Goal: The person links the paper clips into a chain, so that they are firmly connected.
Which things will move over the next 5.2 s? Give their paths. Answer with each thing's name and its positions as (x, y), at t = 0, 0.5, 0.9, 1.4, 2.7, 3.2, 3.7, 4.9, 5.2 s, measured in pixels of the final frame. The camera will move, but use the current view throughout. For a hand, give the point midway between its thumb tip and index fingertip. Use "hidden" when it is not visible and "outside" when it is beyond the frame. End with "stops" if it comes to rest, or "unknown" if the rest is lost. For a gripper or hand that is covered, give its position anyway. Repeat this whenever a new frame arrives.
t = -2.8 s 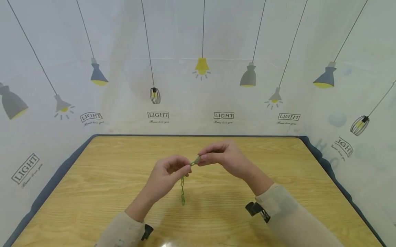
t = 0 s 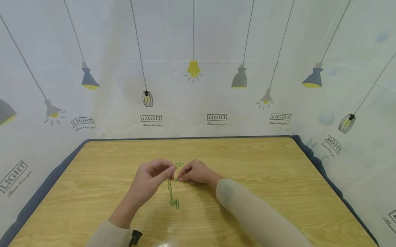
green paper clip chain: (170, 187) (170, 188) (173, 187) (174, 185) (180, 184) (177, 183) (177, 184) (190, 166) (187, 169)
single green paper clip: (176, 180) (179, 179) (185, 167) (193, 141) (190, 161) (189, 161) (193, 159) hidden hidden
left hand: (177, 167) (178, 168) (180, 168) (182, 165) (188, 164) (186, 162) (186, 161) (167, 168) (161, 168)
right hand: (180, 176) (183, 175) (187, 164) (195, 142) (190, 157) (190, 157) (196, 156) (221, 138) (222, 139)

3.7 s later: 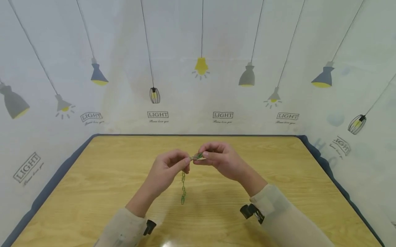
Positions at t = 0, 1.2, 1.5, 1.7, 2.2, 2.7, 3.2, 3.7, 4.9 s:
green paper clip chain: (183, 180) (196, 162) (193, 165) (192, 165) (198, 179) (197, 178) (197, 183) (199, 184) (197, 176)
left hand: (192, 158) (173, 164) (167, 164) (166, 160) (177, 157) (187, 156) (192, 158) (195, 160) (191, 154)
right hand: (202, 153) (228, 136) (229, 137) (228, 140) (220, 150) (207, 152) (199, 153) (199, 152) (202, 156)

